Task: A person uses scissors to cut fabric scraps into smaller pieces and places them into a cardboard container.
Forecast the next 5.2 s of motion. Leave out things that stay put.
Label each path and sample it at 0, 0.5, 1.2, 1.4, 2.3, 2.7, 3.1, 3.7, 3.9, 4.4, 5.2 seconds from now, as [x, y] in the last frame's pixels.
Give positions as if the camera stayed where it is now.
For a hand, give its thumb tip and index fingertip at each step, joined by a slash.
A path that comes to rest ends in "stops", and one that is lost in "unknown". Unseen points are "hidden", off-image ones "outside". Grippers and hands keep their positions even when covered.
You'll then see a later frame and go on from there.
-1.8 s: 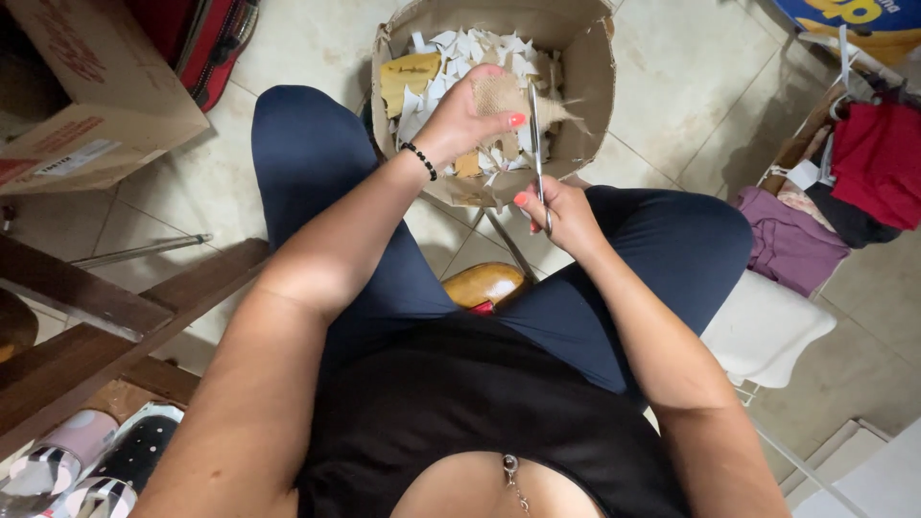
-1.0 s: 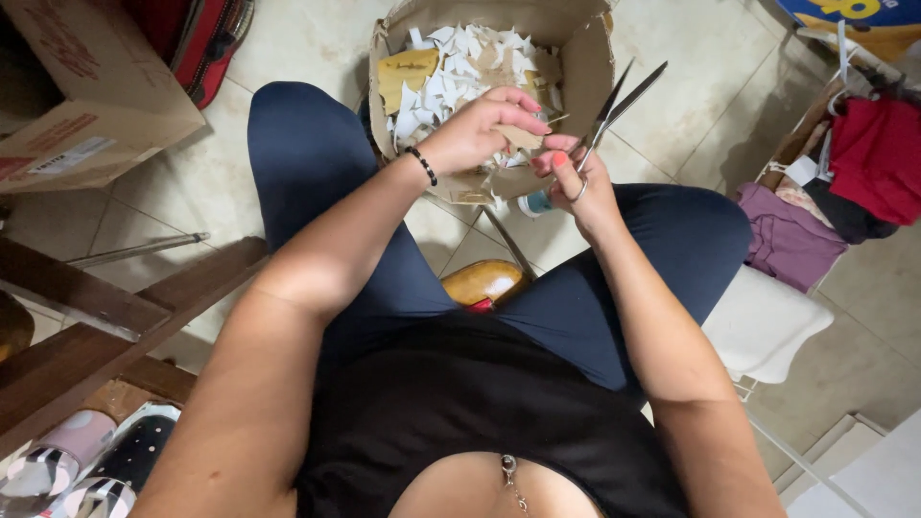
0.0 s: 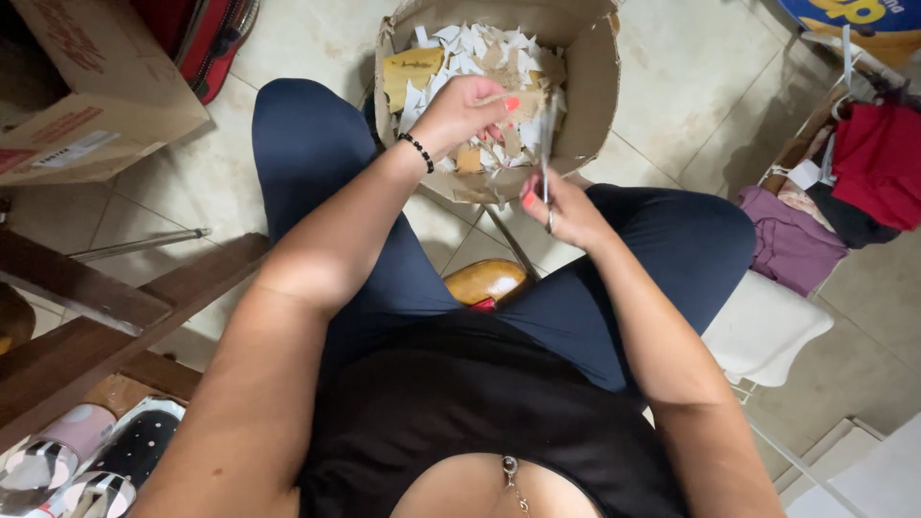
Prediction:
metal scissors: [547, 161] [535, 164] [529, 168] [528, 173] [528, 165] [531, 165] [524, 169] [510, 192] [510, 201] [512, 189] [573, 112]
tan fabric scrap: [518, 107] [512, 110] [512, 138] [505, 126] [513, 124] [514, 114] [506, 137] [498, 153] [503, 172] [500, 180] hidden
left hand: [516, 104]/[516, 107] [513, 112]/[514, 101] [516, 144]/[520, 131] [504, 132]/[509, 119] [516, 132]/[511, 117] [511, 125]/[507, 107] [511, 140]/[506, 139] [482, 154]/[479, 148] [494, 175]/[494, 173] [491, 173]/[497, 172] [427, 103]/[428, 114]
right hand: [520, 197]/[526, 196] [513, 202]/[538, 211] [514, 207]/[528, 214] [512, 214]/[529, 223] [512, 204]/[522, 208] [512, 204]/[529, 217] [512, 212]/[529, 218] [500, 232]/[522, 237] [501, 236]/[522, 235] [503, 226]/[520, 233] [554, 132]/[544, 156]

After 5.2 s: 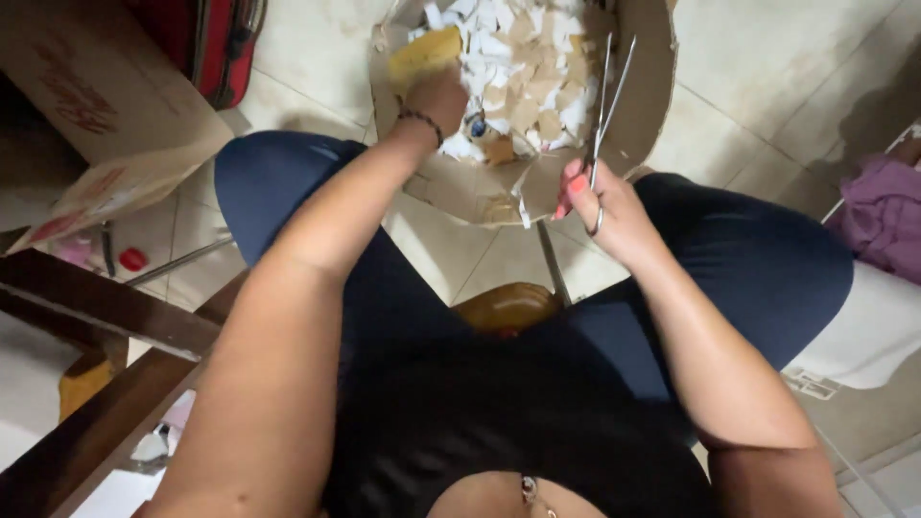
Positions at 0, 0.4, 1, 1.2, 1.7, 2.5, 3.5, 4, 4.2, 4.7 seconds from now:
metal scissors: [597, 144] [609, 145] [546, 231] [537, 224] [540, 214] [535, 232] [526, 214] [632, 164] [708, 132] [764, 95]
small white fabric scrap: hidden [493, 114] [503, 148] [503, 171] [531, 184] [505, 150] [526, 171] [495, 126] hidden hidden
left hand: [445, 97]/[449, 107] [497, 134]/[489, 126] [479, 140]/[494, 145] [495, 180]/[502, 187] [508, 210]/[511, 215] [486, 175]/[497, 174] [511, 179]/[500, 176] [504, 138]/[501, 117] [468, 115]/[471, 77] [603, 46]/[545, 55]
right hand: [571, 176]/[564, 192] [576, 183]/[568, 186] [564, 277]/[543, 288] [530, 267]/[533, 278] [529, 251]/[525, 267] [532, 267]/[519, 283] [520, 266]/[522, 267] [654, 219]/[578, 222] [734, 186]/[647, 180] [798, 159]/[693, 175]

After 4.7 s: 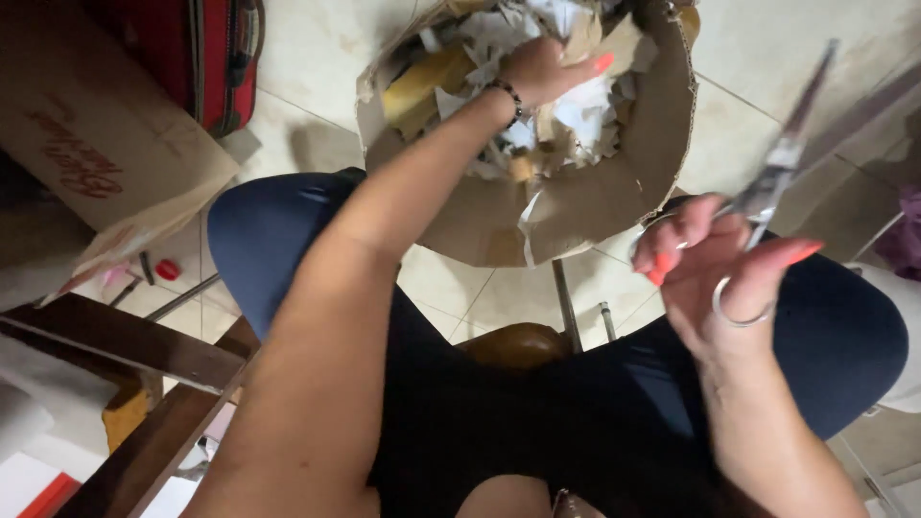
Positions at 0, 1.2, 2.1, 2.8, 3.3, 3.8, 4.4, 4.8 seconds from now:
metal scissors: [777, 170] [623, 258] [630, 260] [646, 223] [662, 238] [552, 271] [537, 270] [542, 250]
bunch of white fabric scraps: [583, 89] [514, 351] [532, 267] [525, 264] [525, 264] [499, 223] [513, 208] [519, 199]
left hand: [612, 62]/[549, 73] [537, 449]/[575, 489] [524, 281]/[544, 227] [511, 307]/[539, 245] [521, 273]/[543, 267] [493, 222]/[508, 207] [514, 206]/[518, 170] [510, 198]/[513, 162]
right hand: [813, 255]/[696, 246] [524, 313]/[557, 235] [540, 273]/[558, 261] [555, 248]/[582, 233] [565, 248]/[591, 239] [521, 308]/[540, 281] [530, 325]/[545, 298] [522, 301]/[550, 299]

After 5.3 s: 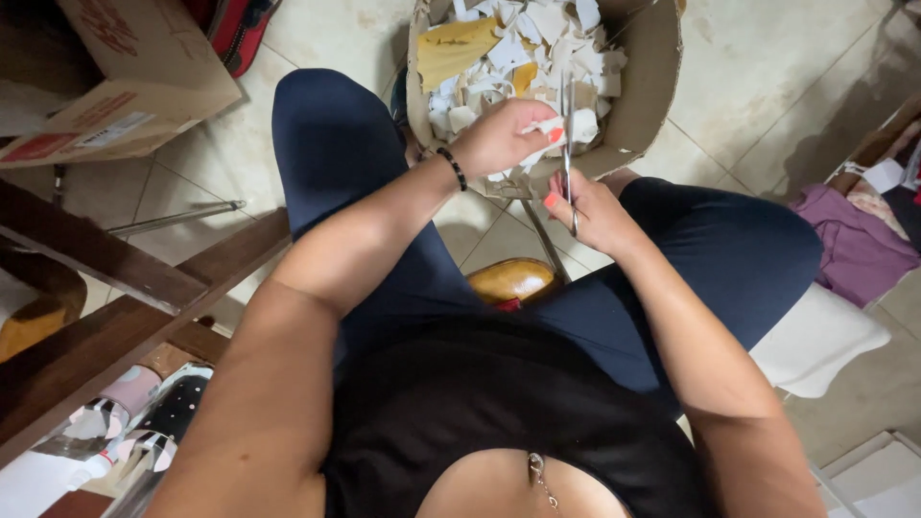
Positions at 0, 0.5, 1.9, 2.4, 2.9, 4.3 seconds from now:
metal scissors: [567, 158] [560, 157] [664, 95] [564, 159] [555, 164] [720, 62]
bunch of white fabric scraps: [550, 135] [549, 134] [572, 127] [551, 91] [541, 135] hidden
long yellow fabric piece: [456, 48] [456, 48] [456, 48] [456, 48] [456, 48] [484, 66]
left hand: [555, 135]/[561, 133] [544, 130]/[548, 126] [558, 131]/[564, 136] [541, 95]/[541, 81] [541, 136]/[542, 140] [432, 73]/[429, 92]
right hand: [544, 195]/[560, 200] [540, 204]/[562, 214] [606, 120]/[619, 120] [559, 197]/[564, 213] [541, 211]/[557, 215] [686, 82]/[646, 117]

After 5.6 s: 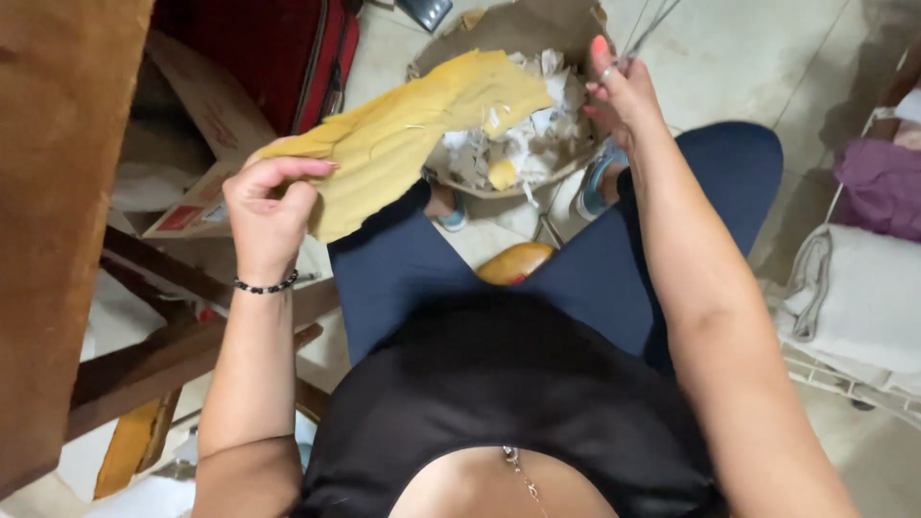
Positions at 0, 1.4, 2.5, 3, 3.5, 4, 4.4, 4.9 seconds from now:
metal scissors: [630, 55] [550, 48] [546, 129] [523, 128] [533, 132] [524, 137] [535, 137] [523, 143]
long yellow fabric piece: [396, 132] [394, 54] [298, 113] stops
small yellow fabric piece: [502, 174] hidden [529, 87] [544, 120] [531, 129] [543, 124] [531, 110] [543, 129]
left hand: [303, 187]/[326, 166] [480, 207]/[479, 215] [493, 70]/[489, 38] [514, 102]/[506, 84] [501, 86]/[494, 85] [512, 108]/[502, 97] [502, 94]/[497, 83] [511, 113]/[508, 109]
right hand: [597, 42]/[606, 62] [508, 101]/[530, 80] [535, 163]/[531, 167] [505, 162]/[519, 171] [524, 146]/[532, 180] [508, 164]/[526, 179] [519, 158]/[534, 185] [504, 172]/[526, 188]

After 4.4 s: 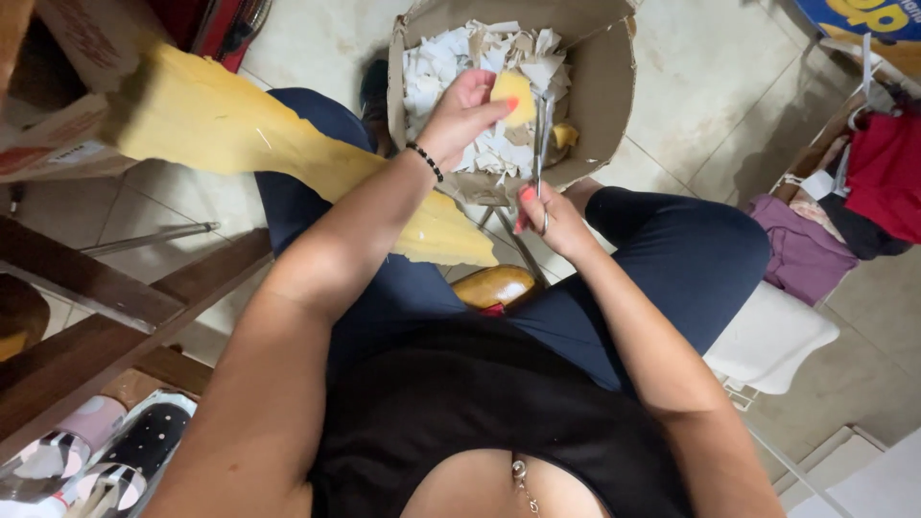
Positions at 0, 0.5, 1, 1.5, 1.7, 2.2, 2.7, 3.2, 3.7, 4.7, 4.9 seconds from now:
metal scissors: [538, 164] [524, 167] [528, 175] [524, 172] [541, 168] [561, 165] [525, 172] [531, 190] [523, 181] [537, 180] [519, 192]
long yellow fabric piece: [299, 150] [299, 150] [299, 150] [299, 150] [299, 150] [350, 161] [346, 161] [326, 167] [323, 165] [330, 163] [339, 166]
small yellow fabric piece: [512, 98] [520, 120] [512, 109] [506, 133] [504, 128] hidden hidden hidden hidden hidden hidden
left hand: [514, 107]/[506, 85] [516, 126]/[509, 115] [503, 112]/[511, 80] [502, 121]/[490, 104] [498, 120]/[490, 101] [489, 121]/[452, 100] [501, 122]/[485, 110] [495, 138]/[463, 125] [500, 145]/[468, 135] [487, 137]/[476, 102] [496, 159]/[480, 112]
right hand: [521, 188]/[524, 212] [500, 198]/[515, 214] [511, 208]/[521, 216] [506, 205]/[522, 221] [526, 194]/[532, 234] [552, 193]/[535, 199] [502, 202]/[516, 217] [517, 229]/[533, 226] [504, 219]/[522, 232] [525, 220]/[533, 222] [507, 236]/[520, 229]

